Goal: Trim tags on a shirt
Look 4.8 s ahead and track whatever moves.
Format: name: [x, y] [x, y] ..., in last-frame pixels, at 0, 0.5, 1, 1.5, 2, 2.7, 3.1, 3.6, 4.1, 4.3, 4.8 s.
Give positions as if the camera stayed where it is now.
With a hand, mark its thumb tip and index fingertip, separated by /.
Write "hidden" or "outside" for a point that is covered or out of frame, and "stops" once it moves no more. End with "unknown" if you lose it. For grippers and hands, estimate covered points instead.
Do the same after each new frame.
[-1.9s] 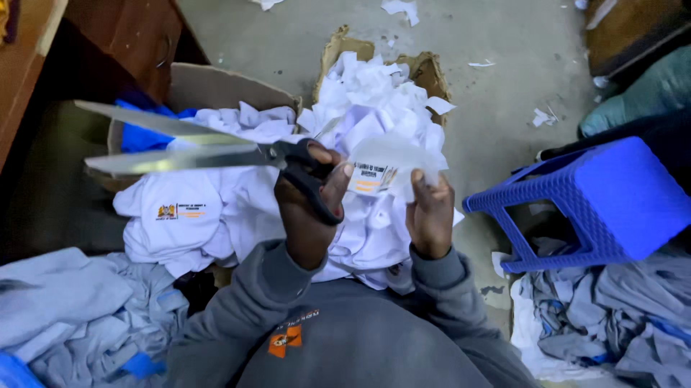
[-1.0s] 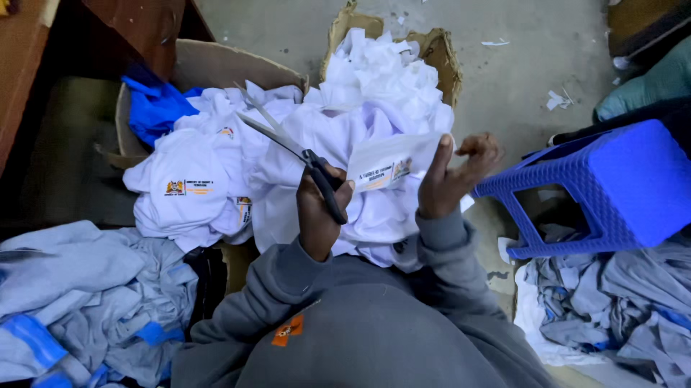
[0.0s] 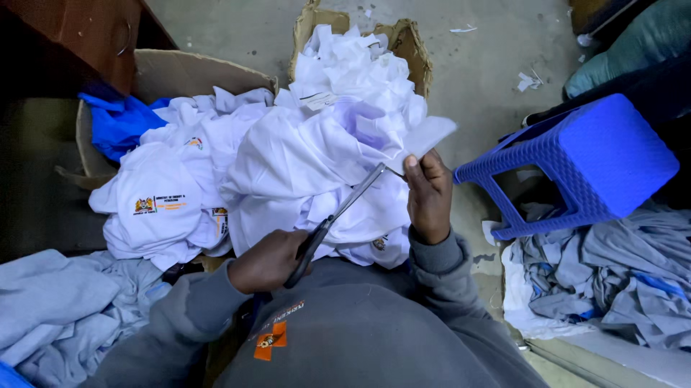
black-handled scissors: [329, 221] [333, 225] [345, 207] [334, 210] [326, 232] [302, 241] [308, 234] [318, 224] [321, 222] [331, 209] [361, 132]
white embroidered shirt: [324, 178] [317, 178] [315, 177] [313, 173] [321, 171] [297, 184] [297, 182] [301, 177] [294, 177] [290, 176] [319, 173]
white embroidery backing scrap: [424, 138] [426, 140] [409, 157] [404, 174] [429, 168] [376, 186] [370, 205] [374, 210] [370, 210] [367, 216] [454, 172]
left hand: [312, 265]/[303, 259] [309, 264]/[306, 258] [319, 247]/[318, 235] [296, 246]/[292, 237] [290, 266]/[286, 255] [270, 290]/[270, 289] [271, 271]/[277, 278] [290, 264]/[291, 259] [295, 260]/[295, 264] [306, 243]/[294, 253] [369, 180]/[356, 161]
right hand: [413, 157]/[405, 163] [414, 159]/[411, 179] [382, 188]/[381, 188] [409, 188]/[398, 186] [422, 170]/[409, 181] [363, 194]/[353, 187] [355, 219]/[350, 211] [360, 227]/[355, 212] [342, 238]/[344, 243] [334, 236]/[337, 238] [461, 163]/[458, 144]

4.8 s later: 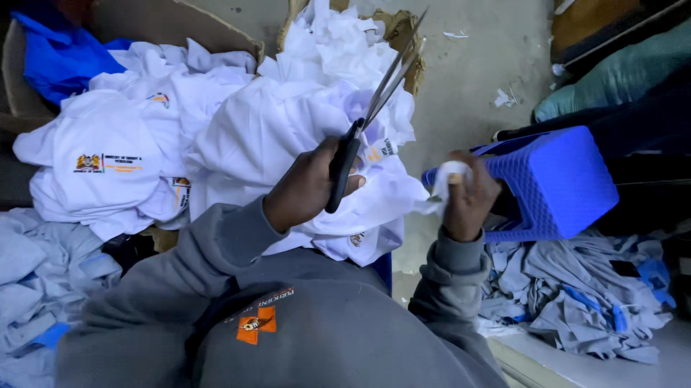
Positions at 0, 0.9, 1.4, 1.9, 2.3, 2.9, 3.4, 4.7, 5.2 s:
black-handled scissors: [361, 127] [345, 118] [311, 225] [309, 183] [241, 146] [112, 160] [41, 130] [419, 167] [405, 90]
white embroidered shirt: [308, 162] [322, 168] [293, 178] [294, 167] [312, 174] [264, 186] [292, 197] [365, 296] hidden
white embroidered shirt: [106, 162] [106, 162] [106, 162] [106, 162] [106, 162] [106, 162] [118, 157] [293, 183] [338, 168]
white embroidery backing scrap: [445, 183] [429, 178] [392, 167] [364, 195] [409, 65] hidden hidden hidden hidden
left hand: [362, 179]/[350, 156] [338, 181]/[340, 175] [296, 278]/[286, 271] [315, 235]/[301, 229] [262, 198]/[259, 183] [132, 189]/[108, 184] [56, 146]/[44, 152] [383, 181]/[357, 166] [380, 143]/[348, 115]
right hand: [455, 177]/[452, 155] [418, 166]/[417, 173] [380, 156]/[382, 163] [341, 191]/[340, 195] [414, 57]/[413, 59] [324, 210]/[306, 175] [386, 270]/[364, 241] [371, 200]/[361, 192] [417, 151]/[409, 122]

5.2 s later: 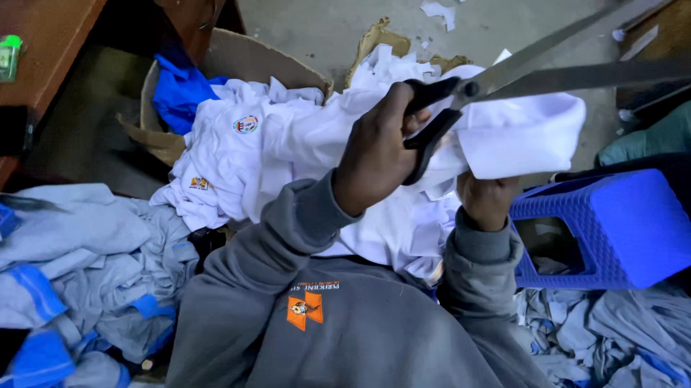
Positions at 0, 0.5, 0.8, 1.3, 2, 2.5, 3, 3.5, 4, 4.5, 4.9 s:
black-handled scissors: [469, 91] [313, 95] [428, 152] [433, 149] [367, 127] [307, 43] [380, 94] [362, 104] [283, 110] [277, 68] [334, 104]
white embroidered shirt: [399, 167] [402, 157] [377, 152] [370, 151] [385, 151] [400, 169] [394, 154] [383, 159] [385, 158] [386, 162] [400, 156]
white embroidery backing scrap: hidden hidden hidden hidden hidden hidden [445, 145] [432, 156] [374, 127] [368, 109] [396, 129]
left hand: [444, 134]/[418, 111] [342, 138]/[330, 127] [399, 193]/[398, 164] [415, 191]/[408, 170] [405, 161]/[380, 137] [354, 92]/[335, 83] [401, 148]/[394, 136] [399, 159]/[385, 144] [373, 138]/[347, 132] [355, 108]/[335, 99] [412, 134]/[404, 130]
right hand: [472, 158]/[465, 133] [448, 175]/[537, 127] [530, 151]/[513, 107] [462, 138]/[498, 118] [453, 175]/[474, 164] [470, 184]/[485, 175] [478, 186]/[487, 179] [470, 155]/[472, 151] [529, 161]/[522, 158] [416, 198]/[412, 200] [407, 179]/[429, 172]

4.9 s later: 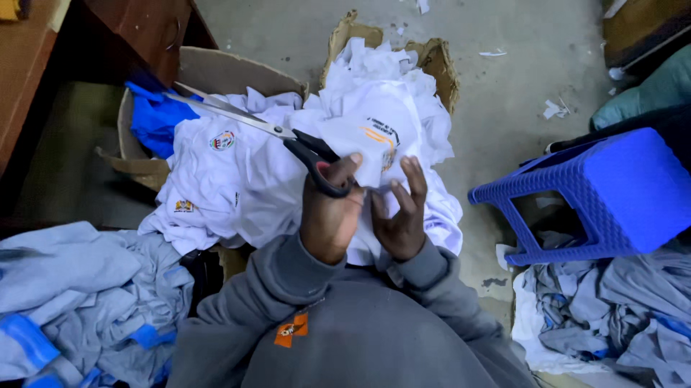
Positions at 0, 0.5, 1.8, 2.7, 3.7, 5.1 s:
black-handled scissors: [279, 130] [310, 106] [345, 253] [353, 212] [318, 219] [343, 217]
white embroidered shirt: [356, 172] [348, 174] [329, 181] [320, 177] [332, 173] [333, 173]
white embroidery backing scrap: [348, 145] [363, 122] [402, 117] [396, 143] [394, 170] [412, 184]
left hand: [365, 149]/[356, 146] [344, 145]/[320, 119] [334, 291]/[326, 287] [357, 251]/[347, 255] [275, 234]/[250, 229] [310, 255]/[308, 250]
right hand: [374, 189]/[393, 181] [412, 148]/[402, 166] [407, 118]/[392, 130] [390, 167]/[375, 177] [417, 158]/[381, 160] [389, 209]/[391, 199]

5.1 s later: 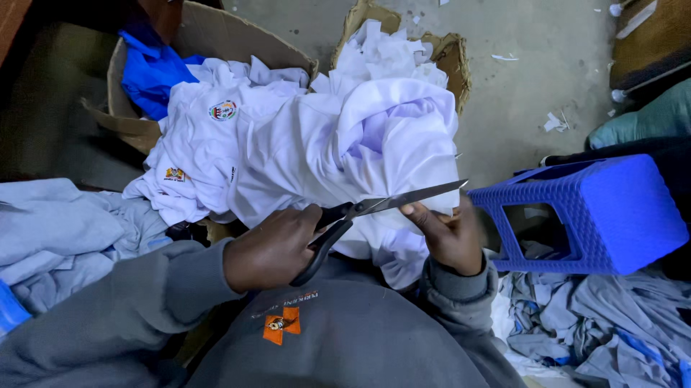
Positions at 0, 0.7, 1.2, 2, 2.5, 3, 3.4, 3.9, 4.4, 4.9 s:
black-handled scissors: [356, 208] [382, 179] [364, 183] [315, 152] [328, 156] [330, 229] [334, 225] [342, 216] [339, 210] [337, 195]
white embroidered shirt: [351, 162] [353, 171] [350, 177] [336, 166] [339, 162] [334, 167] [327, 167] [322, 168] [326, 164] [320, 158]
white embroidery backing scrap: [432, 183] [483, 146] [478, 161] [401, 187] [404, 184] [411, 184] [409, 182] [403, 187] [392, 195] [369, 205]
left hand: [318, 244]/[316, 238] [388, 230]/[393, 221] [359, 235]/[362, 228] [371, 196]/[350, 163] [342, 200]/[330, 197] [316, 271]/[307, 269] [321, 268]/[314, 266] [332, 264]/[325, 260] [332, 253]/[321, 254] [327, 240]/[318, 245]
right hand: [404, 206]/[407, 196] [485, 145]/[459, 119] [458, 177]/[447, 173] [410, 165]/[393, 185] [424, 156]/[404, 159] [438, 152]/[422, 173] [428, 161]/[413, 184] [404, 181]/[398, 201] [390, 199]/[389, 214] [351, 210]/[346, 211]

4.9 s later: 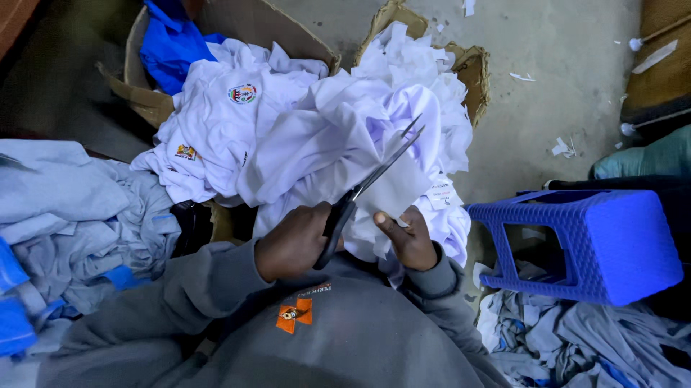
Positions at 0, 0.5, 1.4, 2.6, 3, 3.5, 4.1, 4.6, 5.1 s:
black-handled scissors: [355, 191] [331, 184] [328, 208] hidden [483, 162] [382, 109] [261, 105] [221, 106] outside
white embroidered shirt: [345, 151] [353, 156] [348, 151] [160, 128] [371, 198] [361, 200] stops
white shirt with round badge: [216, 124] [216, 124] [216, 124] [216, 124] [216, 124] [216, 124] [216, 124] [224, 121] [310, 62]
white embroidery backing scrap: [389, 205] [409, 205] [374, 201] [555, 201] [576, 172] [448, 76] hidden hidden hidden
left hand: [341, 235]/[330, 238] [279, 207]/[276, 200] [309, 262]/[303, 286] [151, 91]/[165, 7] [476, 216]/[472, 209] [392, 164]/[393, 153] [264, 110]/[249, 106] [224, 117]/[218, 112] [322, 72]/[295, 36]
right hand: [371, 207]/[364, 208] [413, 188]/[404, 159] [329, 203]/[349, 176] [537, 188]/[547, 166] [560, 158]/[574, 142] [428, 76]/[442, 91] [388, 174]/[369, 147] [440, 227]/[406, 207] [380, 138]/[402, 55]

